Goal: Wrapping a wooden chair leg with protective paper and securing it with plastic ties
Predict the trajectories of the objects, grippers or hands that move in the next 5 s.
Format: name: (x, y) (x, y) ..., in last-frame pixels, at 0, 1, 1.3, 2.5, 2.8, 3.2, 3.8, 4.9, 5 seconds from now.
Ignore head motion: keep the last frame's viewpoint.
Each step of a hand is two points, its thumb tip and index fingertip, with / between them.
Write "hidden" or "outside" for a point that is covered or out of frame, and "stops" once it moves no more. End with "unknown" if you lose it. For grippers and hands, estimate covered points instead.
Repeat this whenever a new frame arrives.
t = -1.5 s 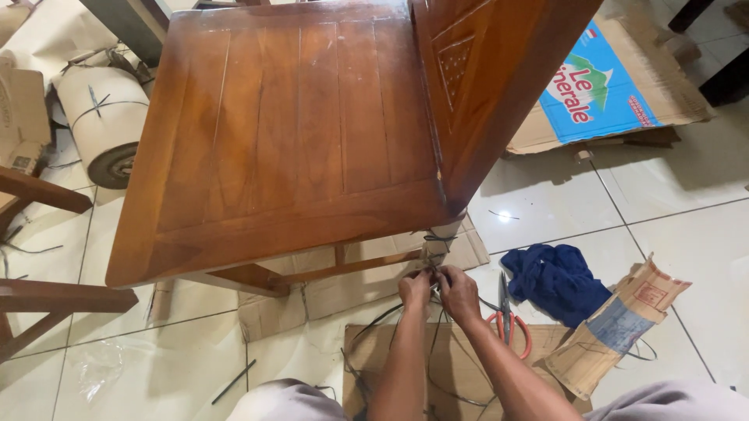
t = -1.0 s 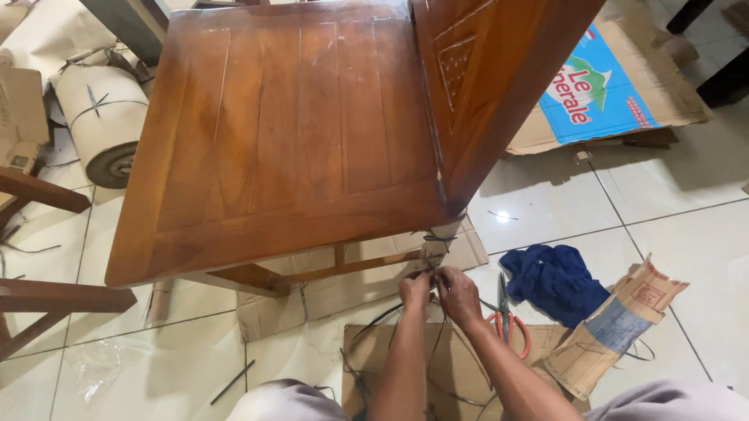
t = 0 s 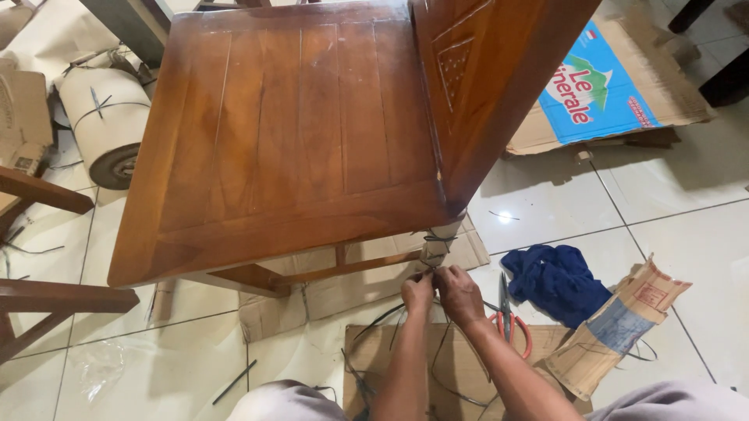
long black plastic tie: (440, 309) (439, 309) (439, 309) (442, 306) (442, 305) (445, 307) (443, 307) (444, 325) (442, 327)
left hand: (430, 272)/(427, 277) (431, 270)/(430, 276) (429, 270)/(430, 271) (419, 270)/(423, 266) (420, 268)/(423, 262) (431, 269)/(432, 268) (439, 265)/(438, 266) (436, 281)/(440, 282) (434, 284)/(438, 282)
right hand: (437, 279)/(437, 280) (438, 278)/(435, 275) (435, 276)/(435, 273) (446, 269)/(450, 265) (448, 270)/(453, 266) (447, 272)/(451, 268) (448, 276)/(454, 270) (504, 321)/(512, 318) (501, 337)/(517, 317)

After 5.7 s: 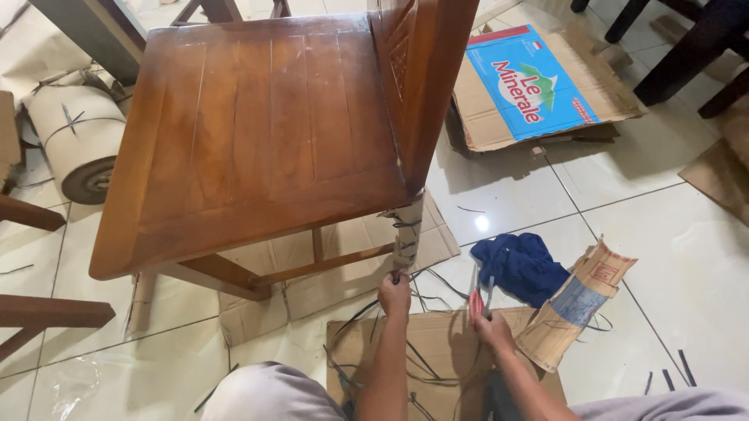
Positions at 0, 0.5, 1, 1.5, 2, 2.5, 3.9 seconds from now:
red-handled scissors: (479, 299) (453, 315) (436, 309) (430, 305) (459, 305) (481, 303) (470, 330)
long black plastic tie: (415, 316) (412, 321) (410, 324) (408, 324) (408, 327) (429, 323) (364, 317)
left hand: (404, 272)/(404, 277) (401, 276)/(401, 275) (399, 276)/(399, 278) (399, 277)/(400, 279) (400, 281)/(400, 283) (419, 285)/(421, 281) (315, 303)/(311, 304)
right hand: (474, 314)/(476, 325) (455, 318)/(444, 316) (444, 316)/(437, 314) (440, 310)/(433, 313) (461, 317)/(464, 317) (472, 304)/(478, 298) (394, 314)/(397, 321)

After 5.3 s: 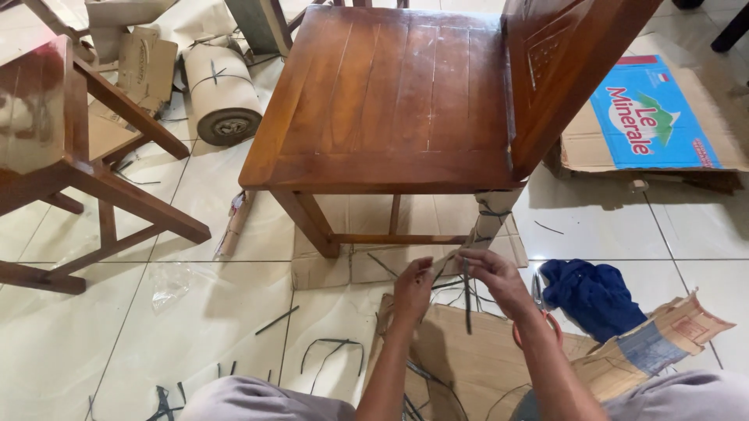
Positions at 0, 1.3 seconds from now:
long black plastic tie: (448, 262) (452, 285)
left hand: (431, 269)/(432, 258) (339, 269)/(352, 258)
right hand: (467, 270)/(462, 250) (559, 262)/(549, 280)

